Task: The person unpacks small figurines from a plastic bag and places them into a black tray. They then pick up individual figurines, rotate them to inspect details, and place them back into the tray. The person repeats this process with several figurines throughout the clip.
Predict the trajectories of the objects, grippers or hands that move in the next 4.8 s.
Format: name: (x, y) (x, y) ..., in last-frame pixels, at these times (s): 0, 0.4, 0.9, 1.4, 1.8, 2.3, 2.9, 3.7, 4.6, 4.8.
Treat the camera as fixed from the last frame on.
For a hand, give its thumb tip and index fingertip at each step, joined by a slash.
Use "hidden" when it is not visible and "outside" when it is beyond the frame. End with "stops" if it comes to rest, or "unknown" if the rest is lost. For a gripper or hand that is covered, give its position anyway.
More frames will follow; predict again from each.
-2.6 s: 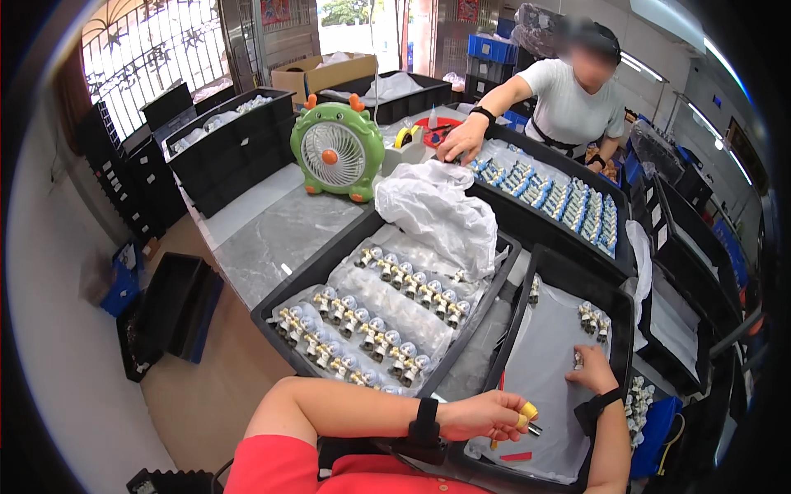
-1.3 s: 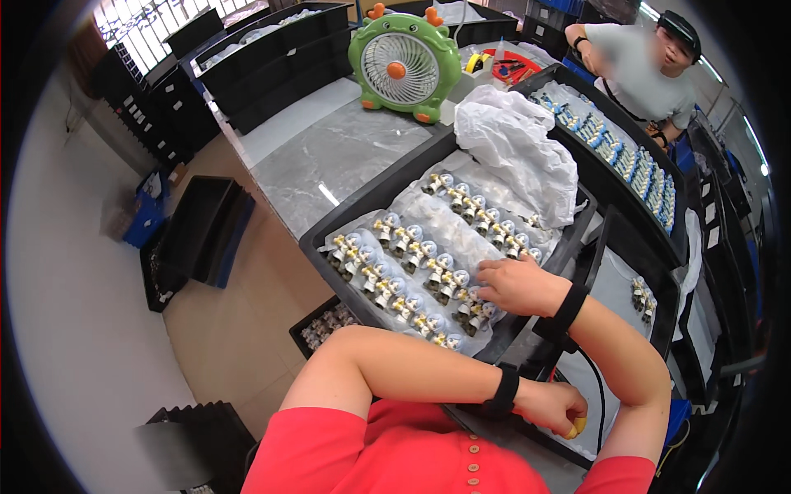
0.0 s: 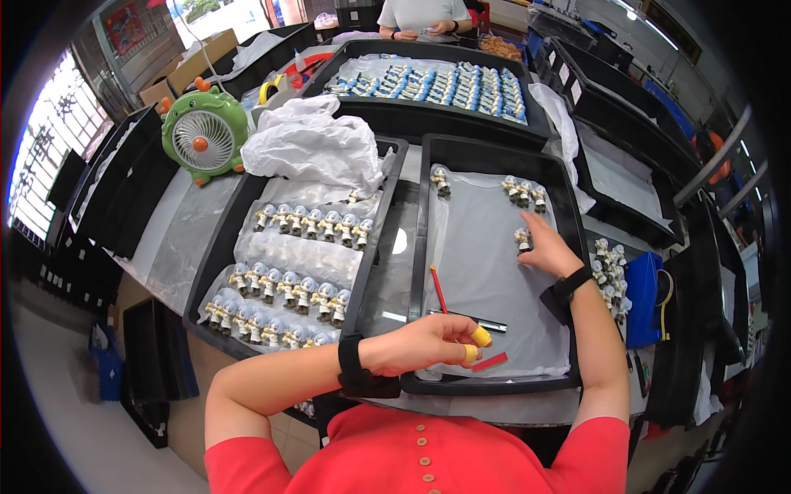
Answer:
white-haired figurine: (523, 240) (496, 232) (453, 263) (450, 268) (449, 267) (446, 267) (446, 269) (448, 268) (454, 275) (448, 286)
left hand: (477, 354)/(485, 347) (467, 295)/(472, 279) (454, 288)/(451, 247) (456, 285)/(453, 246) (457, 287)/(452, 245) (456, 286)/(449, 245) (458, 282)/(452, 246) (457, 283)/(452, 247) (439, 264)/(464, 256) (427, 257)/(469, 265)
right hand: (523, 258)/(525, 215) (496, 261)/(497, 212) (462, 296)/(457, 237) (460, 296)/(454, 242) (461, 298)/(455, 241) (458, 299)/(452, 241) (460, 299)/(456, 241) (457, 301)/(458, 238) (459, 302)/(459, 249) (452, 312)/(450, 251)

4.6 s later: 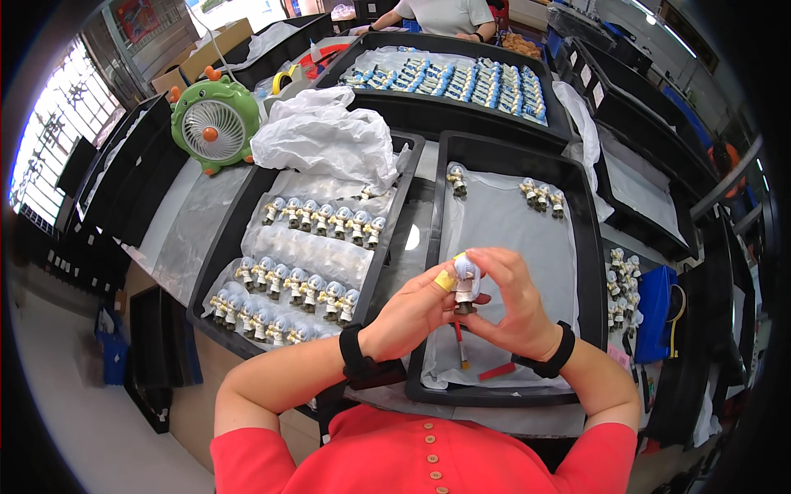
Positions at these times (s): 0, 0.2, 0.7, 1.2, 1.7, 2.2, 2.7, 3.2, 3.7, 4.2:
white-haired figurine: (466, 284) (459, 295) (463, 287) (463, 293) (454, 269) (297, 158) (291, 165) (286, 171) (281, 177) (281, 177)
left hand: (451, 270)/(477, 262) (439, 262)/(482, 272) (436, 253)/(480, 261) (461, 280)/(474, 257) (458, 246)/(461, 238) (301, 165)/(305, 151) (283, 179)/(286, 165) (285, 174)/(287, 166) (355, 166)/(365, 150) (390, 138)/(393, 135)
right hand: (470, 309)/(472, 256) (462, 320)/(463, 259) (462, 322)/(485, 236) (468, 331)/(490, 233) (479, 317)/(496, 228) (491, 290)/(505, 221) (495, 281)/(505, 224) (492, 283)/(490, 241) (491, 284)/(485, 255) (485, 288)/(478, 267)

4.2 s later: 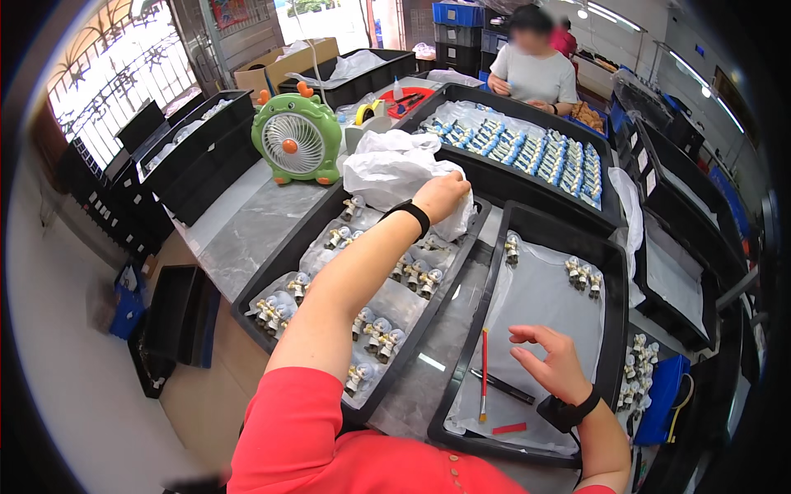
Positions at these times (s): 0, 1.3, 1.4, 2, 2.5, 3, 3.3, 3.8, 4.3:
white-haired figurine: (573, 270) (561, 266) (534, 276) (520, 331) (512, 334) (516, 328) (507, 327) stops
left hand: (455, 196)/(458, 193) (454, 215)/(461, 205) (507, 267)/(519, 255) (543, 172)/(552, 165) (492, 290)/(501, 270) (504, 326)/(513, 297) (502, 334)/(505, 301) (500, 327)/(508, 302) (495, 322)/(513, 304)
right hand: (516, 351)/(514, 331) (568, 281)/(566, 256) (536, 291)/(539, 258) (528, 337)/(517, 313) (509, 348)/(524, 296) (510, 350)/(528, 303) (506, 352)/(524, 304) (504, 356)/(532, 300) (501, 361)/(534, 293)

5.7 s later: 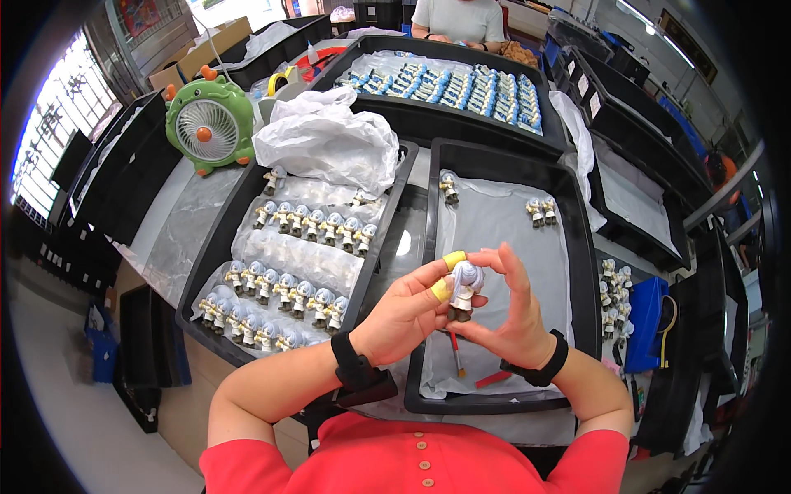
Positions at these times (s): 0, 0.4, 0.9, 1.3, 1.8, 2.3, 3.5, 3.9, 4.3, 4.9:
white-haired figurine: (463, 290) (462, 288) (469, 291) (303, 167) hidden hidden (286, 182) stops
white-haired figurine: (535, 211) (535, 211) (535, 211) (535, 211) (535, 211) (535, 211) (475, 278) (476, 277) (463, 265) (517, 62)
left hand: (448, 279)/(470, 255) (445, 274)/(466, 252) (458, 274)/(475, 248) (313, 177)/(314, 161) (284, 178)/(286, 170) (288, 176)/(290, 168) (462, 300)/(465, 260) (471, 297)/(476, 270) (455, 264)/(463, 248) (526, 74)/(511, 64)
right hand: (457, 325)/(499, 245) (457, 325)/(501, 232) (465, 333)/(510, 230) (478, 318)/(527, 228) (482, 301)/(519, 224) (477, 289)/(491, 229) (466, 306)/(480, 237) (470, 304)/(487, 244) (478, 295)/(500, 233) (324, 389)/(300, 368)

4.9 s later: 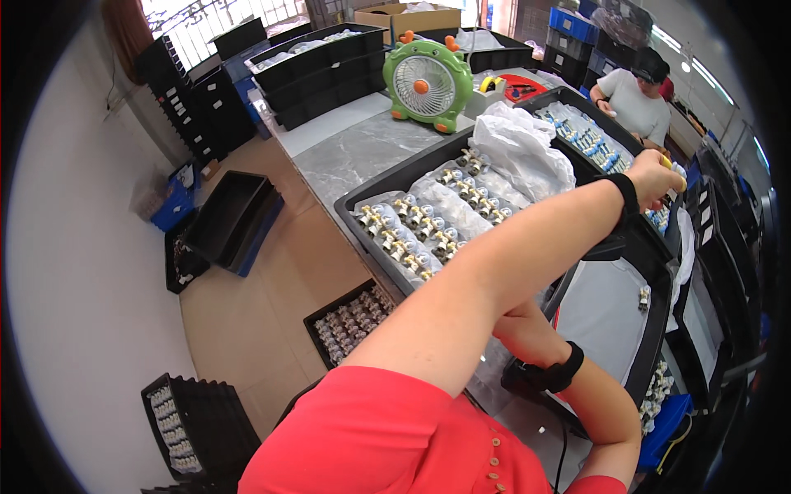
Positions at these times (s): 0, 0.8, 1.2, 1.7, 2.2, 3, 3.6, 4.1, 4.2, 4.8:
white-haired figurine: (677, 177) (671, 161) (688, 188) (660, 212) (591, 264) (602, 282) (614, 187) (635, 183) (626, 185) (605, 251)
left hand: (681, 187)/(675, 176) (675, 180)/(662, 166) (689, 204)/(681, 192) (666, 217)/(661, 210) (591, 253)/(597, 254) (602, 267)/(609, 272) (616, 175)/(615, 179) (636, 168)/(631, 169) (628, 178)/(624, 179) (603, 245)/(606, 242)
right hand: (473, 318)/(461, 293) (431, 265)/(425, 259) (440, 255)/(436, 250) (503, 329)/(489, 313) (573, 328)/(564, 311) (590, 312)/(584, 302) (509, 358)/(493, 342) (432, 311)/(415, 313) (436, 321)/(420, 324) (480, 383)/(458, 367)

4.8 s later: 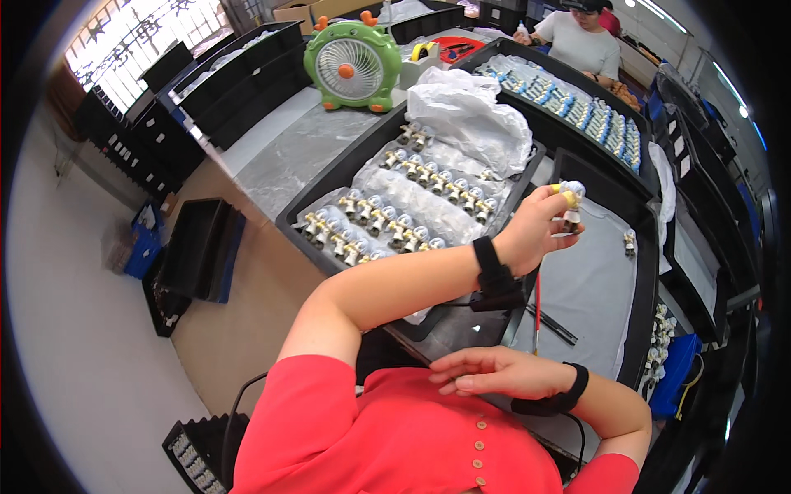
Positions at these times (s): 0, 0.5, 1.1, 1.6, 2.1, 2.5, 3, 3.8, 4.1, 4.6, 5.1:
white-haired figurine: (571, 205) (575, 257) (559, 260) (575, 198) (592, 209) (563, 266) (558, 275) stops
left hand: (567, 201)/(571, 196) (568, 248)/(580, 240) (558, 250)/(568, 247) (570, 187)/(578, 181) (591, 228)/(594, 182) (564, 268)/(571, 240) (553, 261)/(562, 255) (548, 261)/(555, 251) (551, 266)/(558, 259) (553, 257)/(565, 265) (550, 257)/(563, 261)
right hand: (460, 382)/(435, 366) (573, 289)/(602, 239) (554, 292)/(574, 238) (537, 311)/(541, 267) (508, 337)/(502, 313) (570, 298)/(594, 250) (547, 309)/(578, 241) (546, 305)/(588, 238) (547, 307)/(589, 242) (543, 311)/(589, 237) (542, 310)/(580, 238)

